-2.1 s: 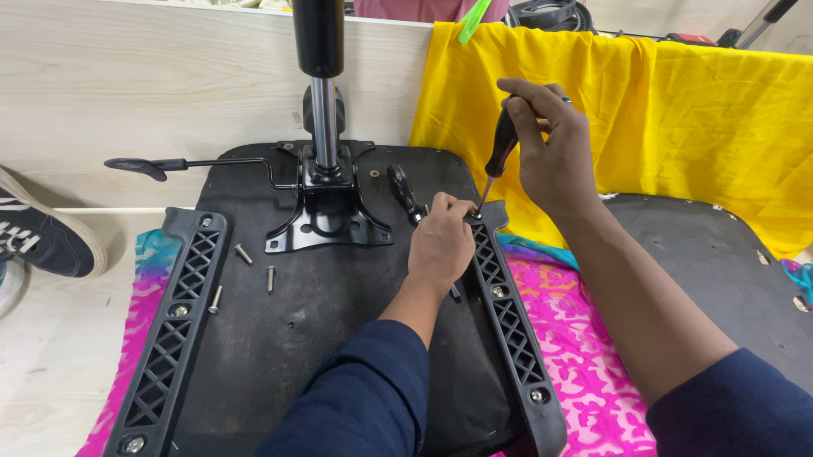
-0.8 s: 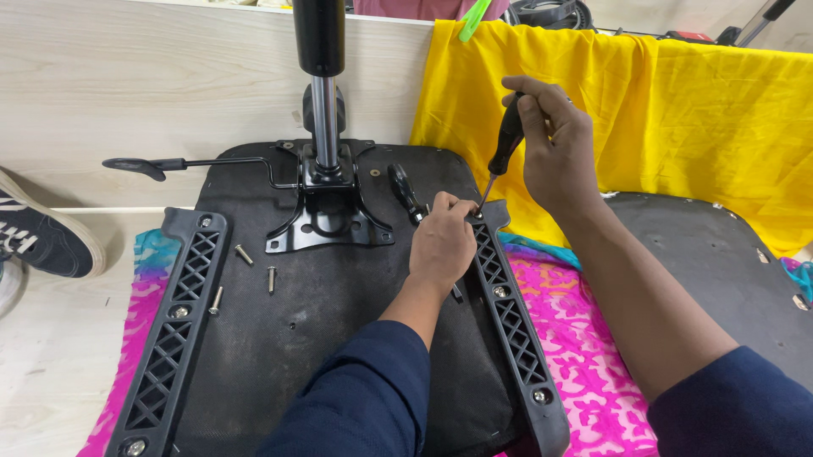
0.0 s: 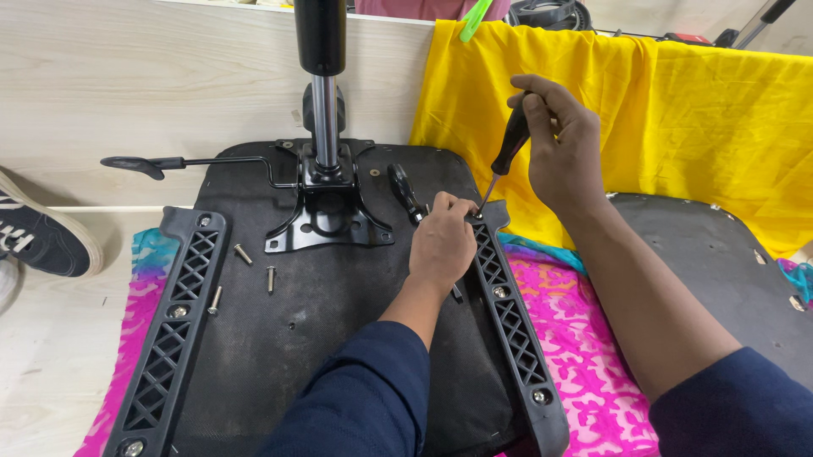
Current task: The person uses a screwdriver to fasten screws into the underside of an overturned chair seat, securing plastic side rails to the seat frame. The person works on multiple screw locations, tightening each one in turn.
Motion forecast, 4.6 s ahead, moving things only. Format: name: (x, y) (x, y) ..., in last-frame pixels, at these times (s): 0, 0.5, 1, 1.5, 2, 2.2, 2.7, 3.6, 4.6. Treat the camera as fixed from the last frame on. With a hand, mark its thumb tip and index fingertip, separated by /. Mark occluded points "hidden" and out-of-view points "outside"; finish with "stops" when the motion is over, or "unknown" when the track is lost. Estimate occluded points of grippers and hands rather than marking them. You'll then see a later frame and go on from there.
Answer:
right hand: (525, 99)/(514, 87) (527, 100)/(514, 83) (518, 105)/(513, 87) (503, 106)/(500, 92) (515, 106)/(507, 91) (528, 102)/(521, 88) (530, 110)/(531, 92) (512, 99)/(509, 83) (516, 107)/(507, 87)

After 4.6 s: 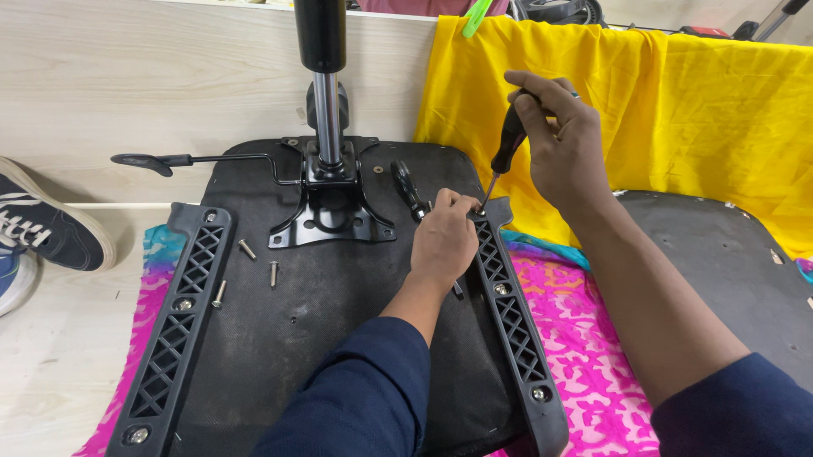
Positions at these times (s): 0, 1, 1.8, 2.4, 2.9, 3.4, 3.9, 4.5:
right hand: (516, 102)/(508, 83) (512, 96)/(497, 91) (507, 97)/(492, 91) (517, 111)/(517, 100) (505, 127)/(504, 91) (515, 111)/(504, 97) (524, 110)/(510, 97) (514, 113)/(511, 99)

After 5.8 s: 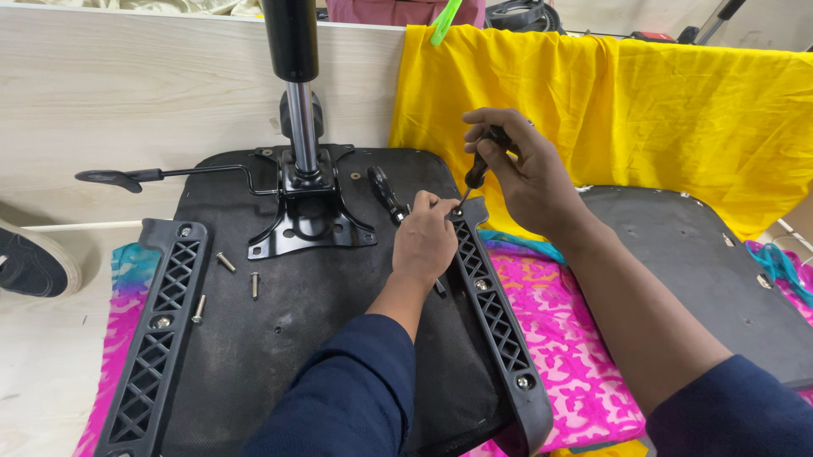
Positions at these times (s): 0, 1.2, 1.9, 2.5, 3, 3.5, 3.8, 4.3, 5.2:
black screwdriver with red-trimmed handle: (479, 169) (428, 245) (390, 245) (383, 245) (386, 244) (385, 244) (385, 247) stops
left hand: (445, 220)/(456, 205) (400, 268)/(390, 255) (390, 269)/(375, 259) (385, 269)/(362, 262) (385, 268)/(363, 258) (386, 269)/(369, 262) stops
right hand: (479, 149)/(469, 124) (442, 198)/(437, 205) (456, 207)/(458, 199) (456, 210)/(468, 213) (464, 214)/(463, 210) (457, 208)/(468, 208) (459, 210)/(465, 210) (462, 212)/(465, 207) (476, 211)/(473, 209)

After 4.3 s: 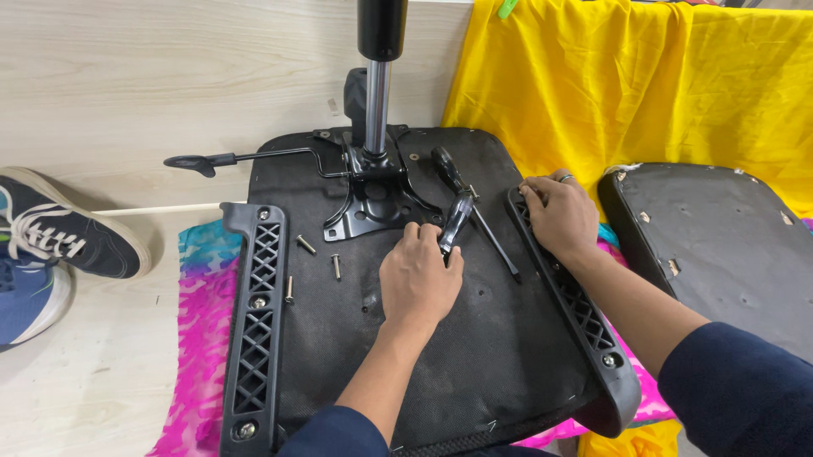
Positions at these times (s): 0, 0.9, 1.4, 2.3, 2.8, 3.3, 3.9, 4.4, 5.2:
right hand: (523, 189)/(524, 184) (537, 188)/(532, 187) (540, 189)/(539, 177) (543, 197)/(528, 188) stops

